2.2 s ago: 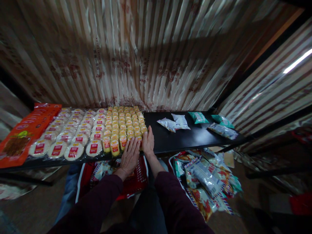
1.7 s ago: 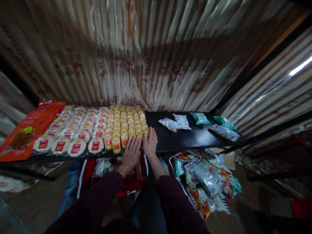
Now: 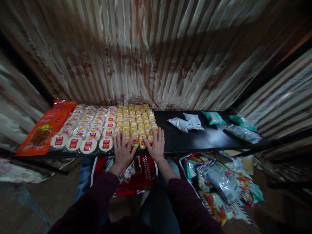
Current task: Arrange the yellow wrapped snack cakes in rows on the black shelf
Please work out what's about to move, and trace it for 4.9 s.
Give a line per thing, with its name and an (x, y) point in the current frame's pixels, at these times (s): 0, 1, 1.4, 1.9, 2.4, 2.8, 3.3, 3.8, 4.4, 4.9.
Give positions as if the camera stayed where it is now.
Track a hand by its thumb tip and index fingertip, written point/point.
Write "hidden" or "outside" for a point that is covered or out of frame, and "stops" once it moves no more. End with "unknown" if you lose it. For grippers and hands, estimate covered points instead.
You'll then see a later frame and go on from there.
left hand: (135, 146)/(132, 136) (134, 145)/(133, 135) (132, 146)/(129, 134) (133, 146)/(130, 135) (131, 146)/(131, 136) (131, 146)/(130, 134) (130, 152)/(130, 141) (130, 157)/(131, 145) stops
right hand: (146, 139)/(153, 129) (143, 139)/(148, 130) (149, 136)/(154, 128) (150, 134)/(153, 128) (149, 137)/(153, 129) (149, 137)/(153, 129) (149, 143)/(154, 134) (149, 147)/(152, 137) (146, 146)/(153, 137) (149, 143)/(154, 134)

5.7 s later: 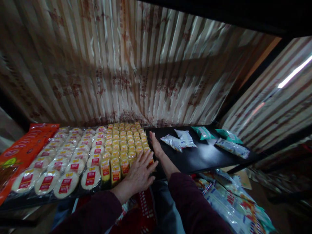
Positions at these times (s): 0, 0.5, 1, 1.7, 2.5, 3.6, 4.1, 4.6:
left hand: (156, 177)/(158, 160) (151, 175)/(152, 160) (151, 175)/(153, 160) (150, 176)/(154, 161) outside/(119, 233) outside (98, 222)/(99, 206) (95, 212)/(103, 197)
right hand: (153, 133)/(149, 132) (148, 129)/(144, 129) (149, 126)/(145, 126) (154, 126)/(147, 126) unknown

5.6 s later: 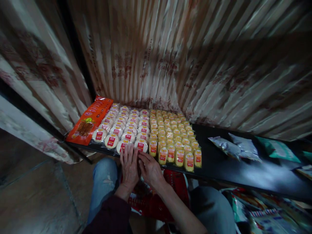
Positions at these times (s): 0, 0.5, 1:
left hand: (135, 159)/(136, 147) (130, 155)/(126, 144) (130, 154)/(126, 144)
right hand: (141, 160)/(136, 155) (128, 150)/(127, 142) (127, 143)/(127, 135)

